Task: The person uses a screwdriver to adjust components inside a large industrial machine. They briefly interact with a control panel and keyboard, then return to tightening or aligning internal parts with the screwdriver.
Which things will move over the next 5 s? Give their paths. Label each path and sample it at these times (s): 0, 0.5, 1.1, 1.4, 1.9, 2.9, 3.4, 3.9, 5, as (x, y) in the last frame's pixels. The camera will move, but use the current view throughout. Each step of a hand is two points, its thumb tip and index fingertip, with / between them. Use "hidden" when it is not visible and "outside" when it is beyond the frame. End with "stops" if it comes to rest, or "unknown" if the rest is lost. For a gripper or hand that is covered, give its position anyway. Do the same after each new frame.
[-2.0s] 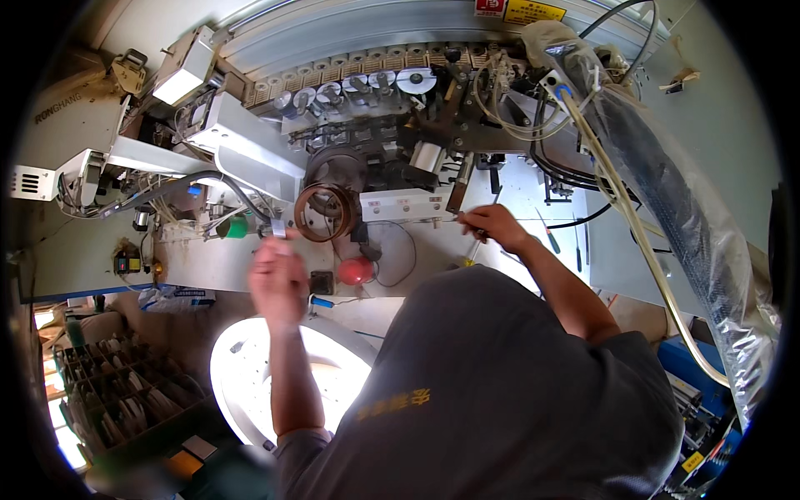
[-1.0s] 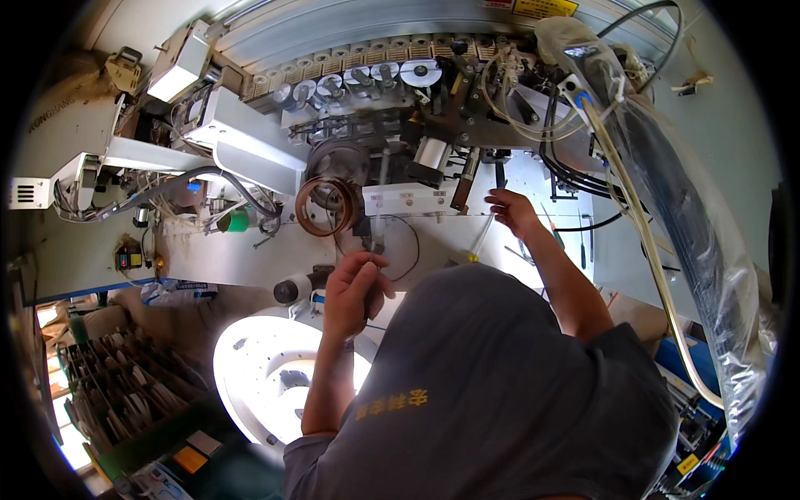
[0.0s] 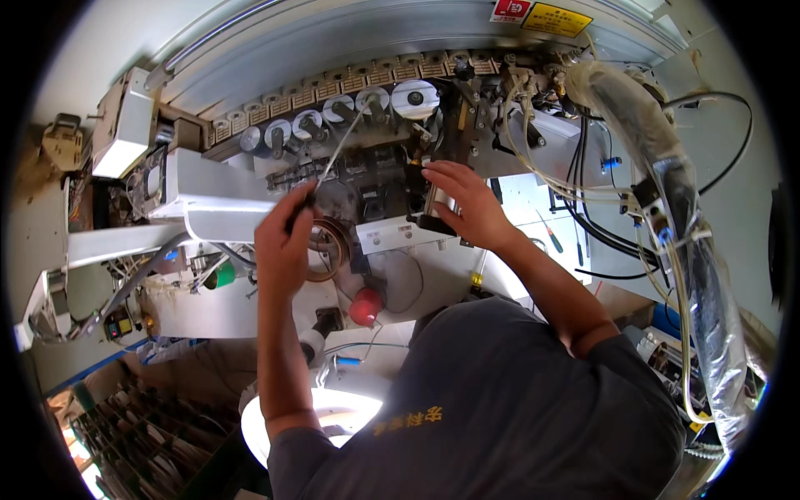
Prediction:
left hand: (310, 209)/(311, 186) (433, 75)/(439, 72) (448, 85)/(453, 85) (439, 88)/(445, 88) (448, 86)/(456, 83) (460, 89)/(462, 90) stops
right hand: (437, 209)/(425, 174) (416, 221)/(402, 189) (417, 220)/(404, 194) (417, 222)/(403, 194) (417, 221)/(404, 196) (423, 232)/(411, 211) (422, 229)/(411, 210) (421, 230)/(409, 208) (421, 231)/(407, 206)

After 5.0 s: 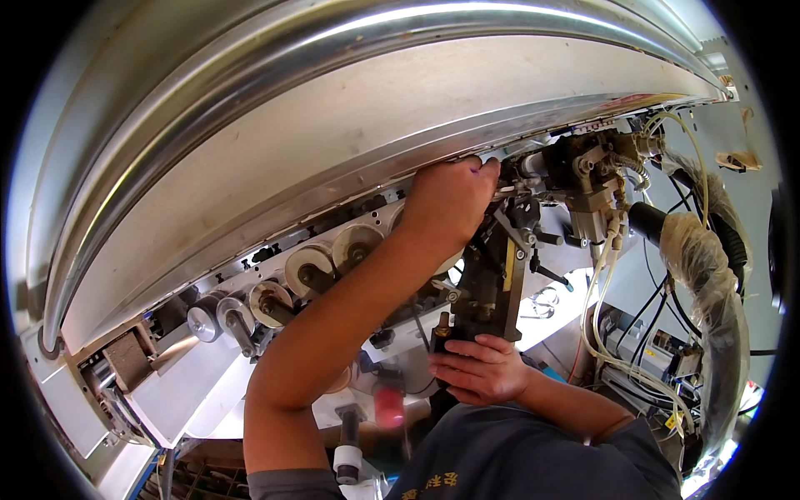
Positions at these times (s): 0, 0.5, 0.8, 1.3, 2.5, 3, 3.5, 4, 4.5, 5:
left hand: (482, 188)/(482, 182) (489, 186)/(488, 181) (486, 187)/(484, 186) (480, 191)/(480, 189) (475, 188)/(477, 182) (476, 183)/(475, 178) (476, 185)/(478, 176) (470, 184)/(476, 173) (468, 180)/(474, 166) (476, 187)/(488, 166)

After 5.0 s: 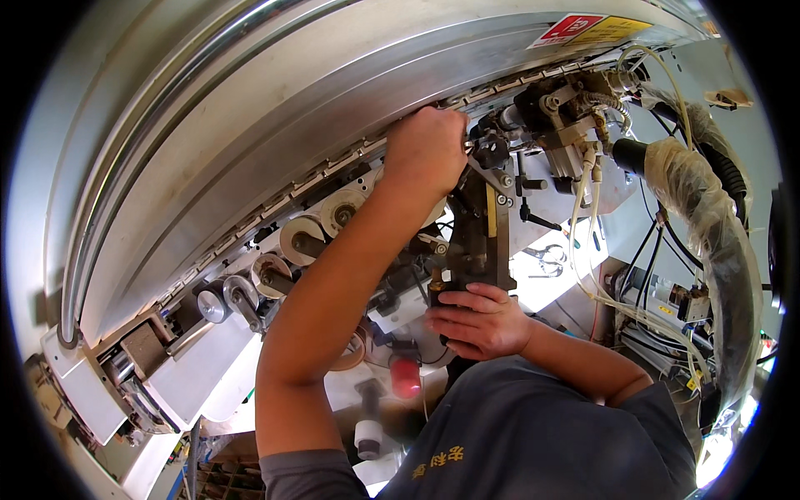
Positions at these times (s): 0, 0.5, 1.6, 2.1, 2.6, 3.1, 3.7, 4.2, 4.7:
left hand: (454, 142)/(464, 122) (447, 145)/(449, 140) (451, 133)/(452, 126) (448, 142)/(453, 132) (449, 142)/(462, 127) (451, 140)/(459, 132) (454, 137)/(459, 136) (446, 143)/(451, 138) (440, 136)/(441, 131)

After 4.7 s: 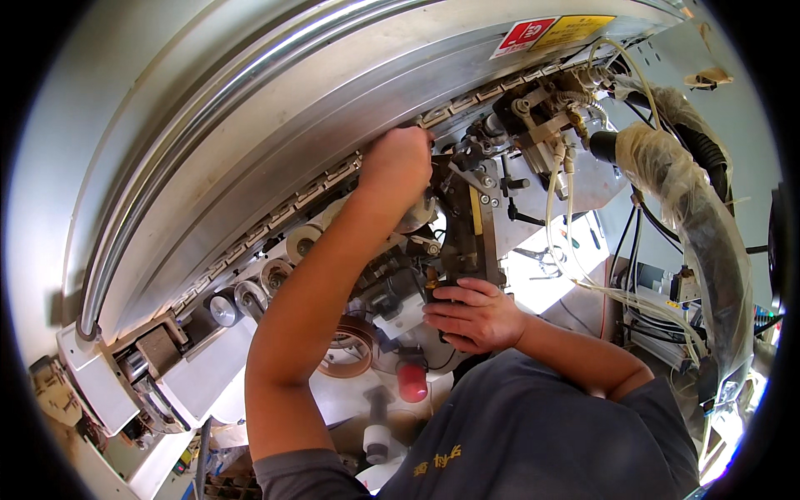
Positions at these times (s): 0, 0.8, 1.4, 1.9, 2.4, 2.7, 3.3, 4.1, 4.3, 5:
left hand: (428, 147)/(430, 143) (436, 155)/(446, 137) (428, 150)/(434, 141) (427, 150)/(429, 144) (429, 150)/(431, 144) (435, 142)/(439, 131) (433, 158)/(440, 152) (465, 128)/(463, 123) (490, 129)/(492, 121) (483, 124)/(477, 119)

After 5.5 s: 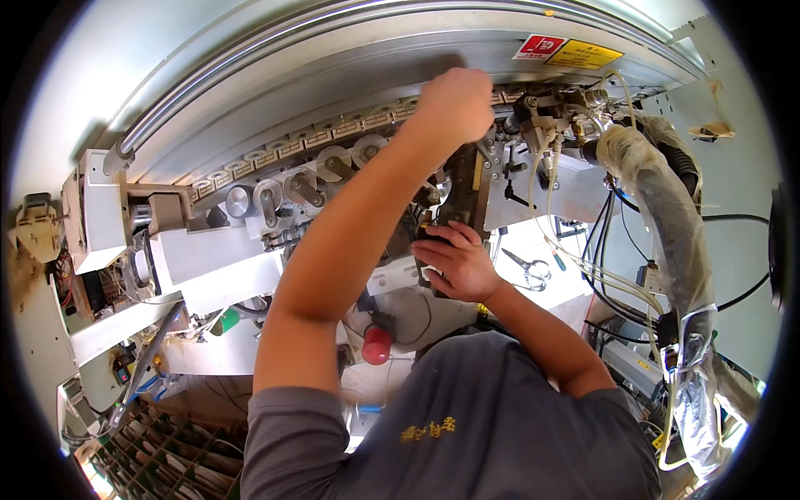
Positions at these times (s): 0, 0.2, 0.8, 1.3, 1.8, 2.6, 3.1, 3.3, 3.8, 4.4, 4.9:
black-handled screwdriver: hidden (408, 141) (402, 335) (424, 343) (449, 351) (529, 336) (567, 370) (578, 380) (528, 220) (513, 201) (514, 199)
left hand: (474, 108)/(477, 101) (402, 163)/(408, 137) (381, 346)/(384, 339) (375, 347)/(390, 347) (453, 365)/(459, 344) (550, 341)/(545, 339) (497, 402)/(494, 399) (514, 414)/(515, 410) (503, 217)/(498, 204) (488, 112)/(474, 101) (499, 144)/(483, 133)
right hand: (432, 272)/(417, 251) (439, 276)/(427, 249) (462, 310)/(470, 321) (495, 291)/(469, 316) (547, 313)/(534, 306) (557, 351)/(552, 341) (587, 403)/(588, 400) (591, 393)/(591, 390) (534, 240)/(531, 229) (517, 218)/(514, 209) (517, 217)/(515, 208)

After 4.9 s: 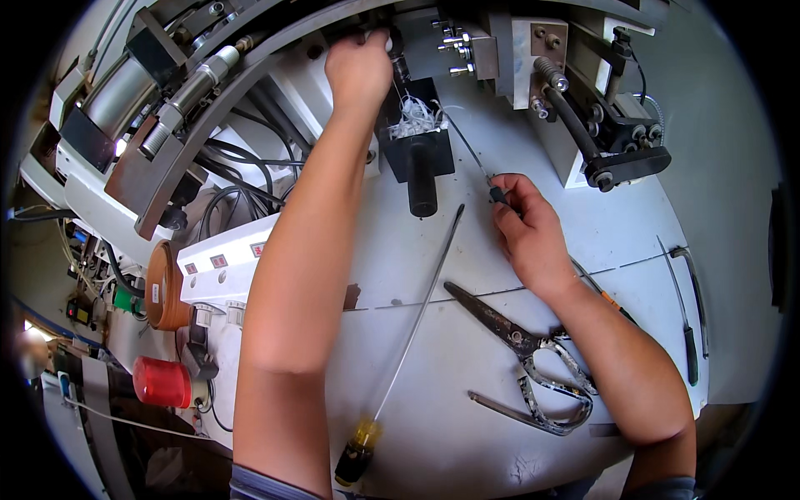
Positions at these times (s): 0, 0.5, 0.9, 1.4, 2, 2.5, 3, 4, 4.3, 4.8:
black-handled screwdriver: (479, 162) (483, 162) (488, 162) (503, 148) (409, 62) (403, 54) (408, 59) (419, 70) hidden hidden
left hand: (385, 32)/(373, 40) (415, 126)/(400, 125) (397, 103)/(387, 98) (445, 114)/(443, 114) (393, 40)/(398, 31) (391, 36)/(401, 38) (385, 40)/(396, 49) (394, 35)/(407, 41) (389, 35)/(408, 48) (385, 32)/(400, 37)
right hand: (498, 211)/(493, 192) (498, 205)/(494, 196) (505, 200)/(498, 195) (522, 190)/(511, 190) (419, 81)/(423, 73) (402, 59)/(394, 77) (397, 61)/(392, 85) (409, 76)/(404, 70) (404, 54)/(391, 81) (400, 58)/(383, 83)

